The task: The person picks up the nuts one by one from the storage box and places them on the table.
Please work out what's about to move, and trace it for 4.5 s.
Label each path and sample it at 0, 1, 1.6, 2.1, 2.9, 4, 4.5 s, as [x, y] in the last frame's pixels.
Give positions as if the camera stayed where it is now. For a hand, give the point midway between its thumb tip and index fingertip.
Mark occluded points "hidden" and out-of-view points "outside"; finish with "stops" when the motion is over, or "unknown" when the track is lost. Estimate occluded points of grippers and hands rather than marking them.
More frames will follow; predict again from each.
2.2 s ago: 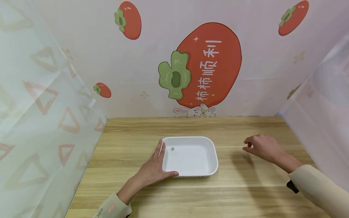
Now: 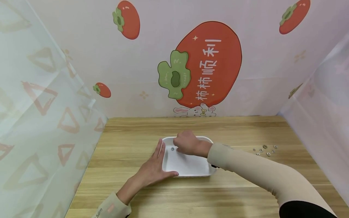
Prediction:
small silver metal nut: [173, 149] hidden [172, 150] [172, 151] [178, 146] [194, 139] [204, 139]
right hand: [174, 149] [170, 150] [170, 150] [172, 151] [176, 150] [192, 142] [203, 143]

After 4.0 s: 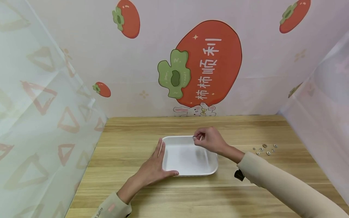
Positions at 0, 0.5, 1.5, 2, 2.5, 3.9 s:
small silver metal nut: [194, 138] [204, 139] [227, 141] [237, 142] [250, 145] [256, 158]
right hand: [192, 141] [203, 142] [226, 144] [235, 144] [248, 148] [255, 161]

